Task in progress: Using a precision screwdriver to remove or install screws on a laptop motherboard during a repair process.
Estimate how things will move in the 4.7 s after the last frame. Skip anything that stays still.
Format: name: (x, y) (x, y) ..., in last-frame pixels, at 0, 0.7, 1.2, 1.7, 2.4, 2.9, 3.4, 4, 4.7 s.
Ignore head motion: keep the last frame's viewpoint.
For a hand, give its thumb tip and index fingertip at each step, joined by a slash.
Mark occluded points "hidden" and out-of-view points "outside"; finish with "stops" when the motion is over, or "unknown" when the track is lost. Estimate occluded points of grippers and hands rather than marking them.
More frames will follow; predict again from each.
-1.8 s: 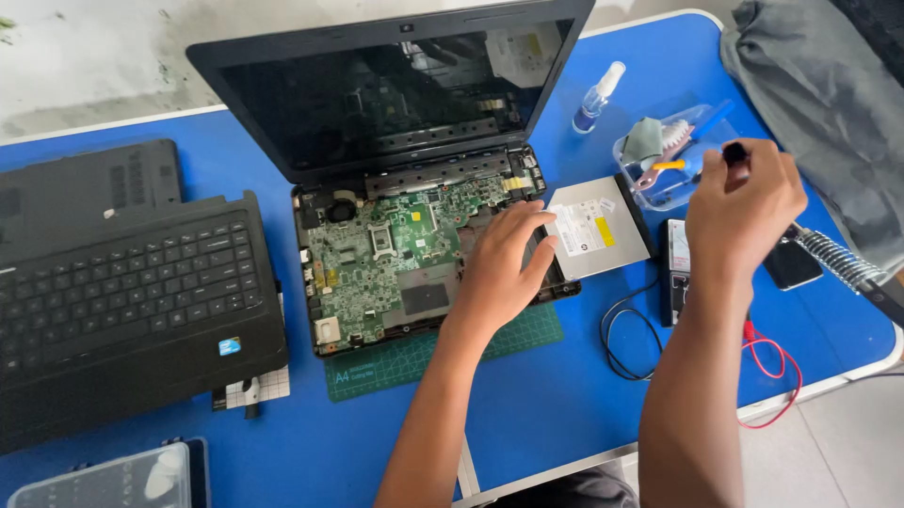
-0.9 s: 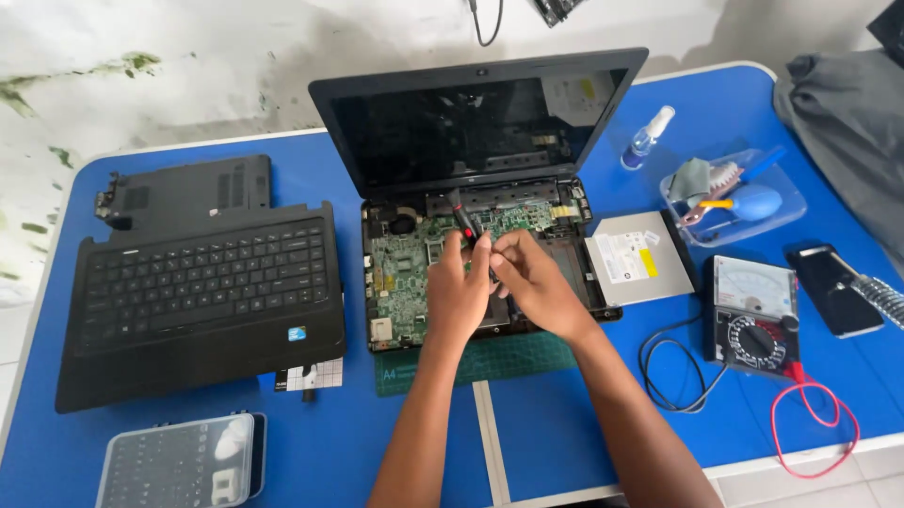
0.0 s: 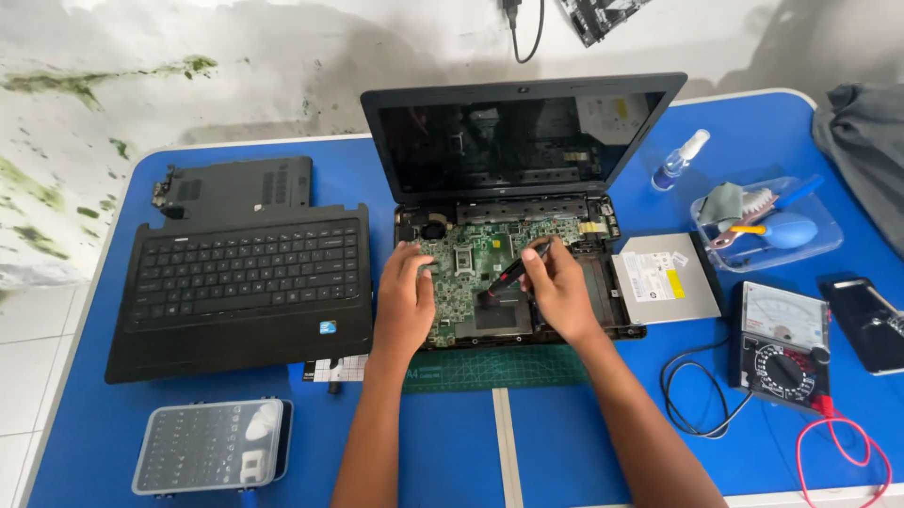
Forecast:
black cleaning brush with red band: (516, 268) (497, 276) stops
left hand: (421, 271)/(431, 259) (411, 271)/(425, 261) (408, 272)/(423, 263) (409, 272)/(424, 263) (406, 273)/(423, 263) (404, 275)/(424, 263) (407, 275)/(427, 266) (404, 275)/(420, 262) (401, 275)/(405, 248)
right hand: (531, 250)/(523, 257) (493, 283)/(492, 272) (500, 280)/(496, 272) (501, 282)/(498, 271) (505, 278)/(498, 265) (504, 280)/(496, 267) (506, 280)/(499, 266) (506, 282)/(499, 268) (506, 288)/(499, 273)

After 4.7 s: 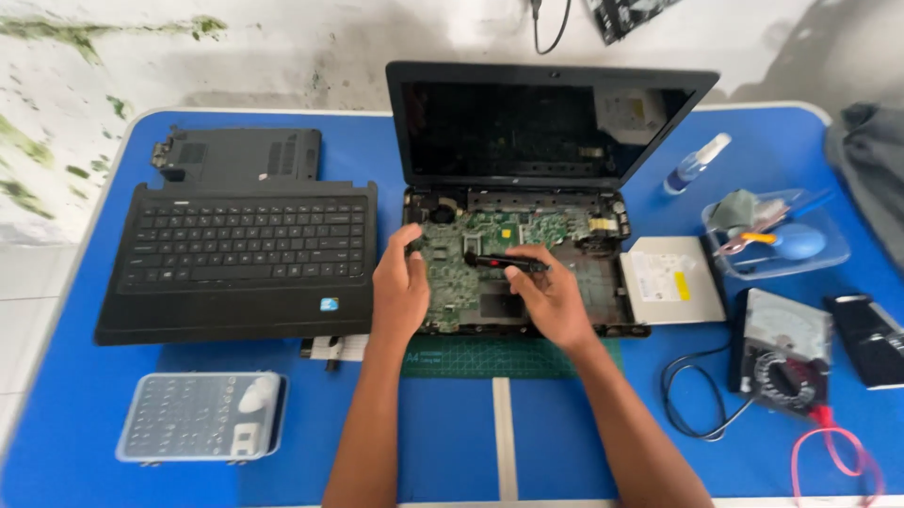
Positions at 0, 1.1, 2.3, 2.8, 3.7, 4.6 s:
black cleaning brush with red band: (506, 262) (507, 264) (506, 268) (505, 277) (502, 275) (513, 284)
right hand: (516, 278)/(510, 263) (517, 273)/(509, 253) (512, 273)/(503, 263) (509, 276)/(501, 268) (511, 275)/(503, 270) (501, 285)/(497, 284)

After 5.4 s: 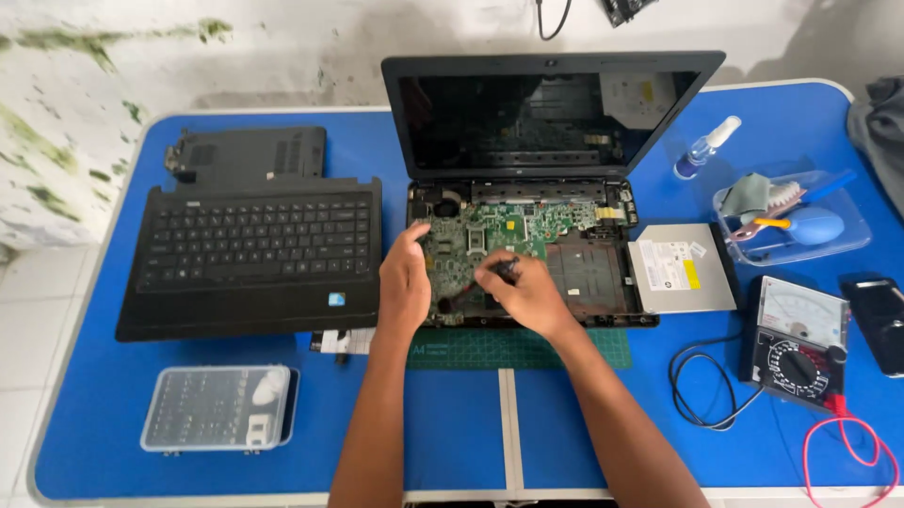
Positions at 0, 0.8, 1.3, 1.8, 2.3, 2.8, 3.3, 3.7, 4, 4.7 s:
black cleaning brush with red band: (476, 284) (468, 289) (463, 267) (455, 285) (460, 263) stops
left hand: (407, 245)/(429, 227) (401, 246)/(433, 226) (392, 252)/(424, 222) (387, 257)/(423, 219) (405, 255)/(428, 220) (415, 256)/(435, 226) (421, 249)/(447, 239) stops
right hand: (485, 274)/(478, 278) (466, 275)/(458, 275) (466, 268)/(461, 260) (455, 281)/(445, 271) (466, 268)/(460, 254) (473, 262)/(465, 250) (470, 268)/(460, 255) (472, 264)/(461, 255) (470, 265)/(459, 256) (469, 272)/(459, 260)

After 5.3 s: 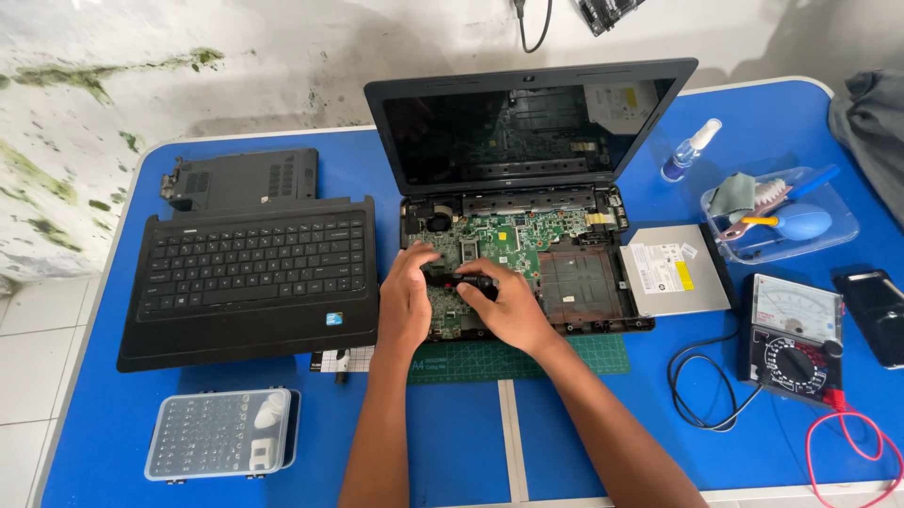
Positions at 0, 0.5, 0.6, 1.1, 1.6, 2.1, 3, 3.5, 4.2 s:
black cleaning brush with red band: (459, 281) (460, 282) (460, 278) (464, 286) (467, 272) (477, 251) (456, 248) (451, 270) (452, 252)
left hand: (412, 265)/(441, 254) (417, 265)/(440, 252) (419, 264)/(441, 253) (416, 267)/(434, 247) (421, 273)/(446, 268) (555, 339)/(548, 309) (572, 347)/(577, 309) (571, 347)/(566, 330) (573, 344)/(564, 333)
right hand: (465, 286)/(454, 277) (465, 287)/(456, 281) (467, 286)/(458, 277) (470, 284)/(461, 279) (473, 273)/(464, 267) (474, 255)/(467, 248) (455, 250)/(449, 245) (448, 261)/(450, 276) (454, 250)/(443, 252)

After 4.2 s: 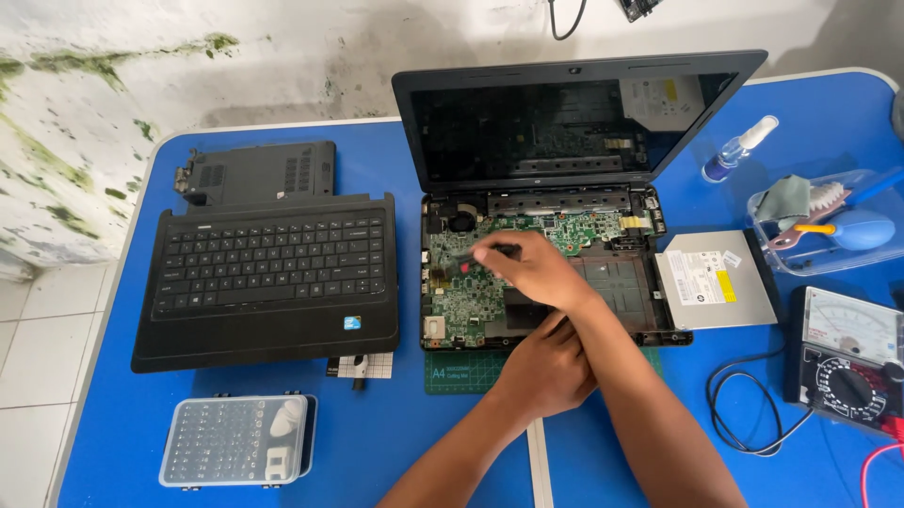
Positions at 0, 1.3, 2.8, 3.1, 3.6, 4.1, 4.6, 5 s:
black cleaning brush with red band: (480, 260) (470, 247) (461, 233) (465, 240) (468, 227) (469, 225) (465, 236) (468, 223)
right hand: (482, 258)/(470, 259) (468, 260)/(459, 238) (467, 247)/(450, 226) (467, 250)/(450, 230) (472, 239)/(456, 214) (473, 239)/(459, 213) (471, 244)/(454, 226) (473, 235)/(461, 210)

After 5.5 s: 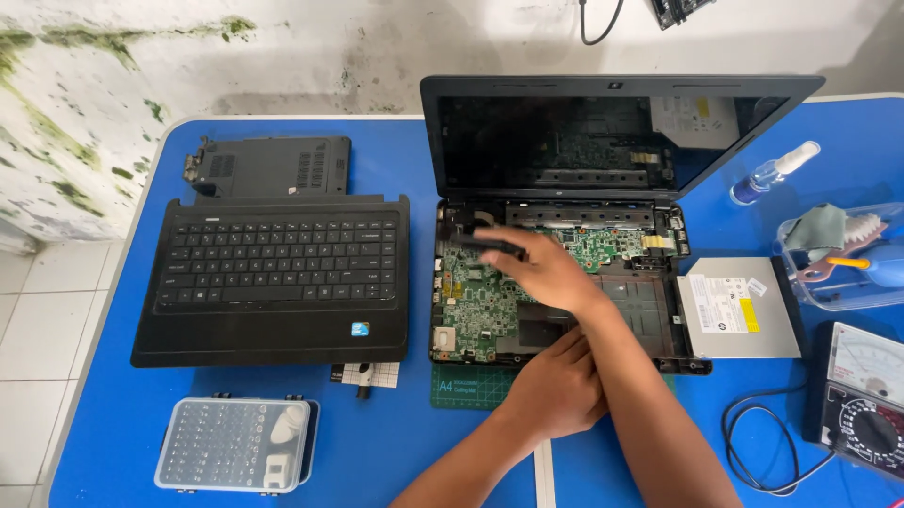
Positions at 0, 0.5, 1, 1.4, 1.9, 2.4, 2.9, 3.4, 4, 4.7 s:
black cleaning brush with red band: (486, 244) (487, 227) (487, 224) (484, 236) (490, 224) (487, 232) (494, 239) (507, 224) (507, 226) (565, 217)
right hand: (489, 256)/(473, 230) (494, 244)/(485, 213) (495, 244)/(487, 209) (492, 251)/(480, 223) (496, 241)/(489, 209) (492, 250)/(483, 221) (489, 251)/(478, 227) (508, 238)/(500, 209) (503, 242)/(498, 209) (569, 214)/(577, 216)

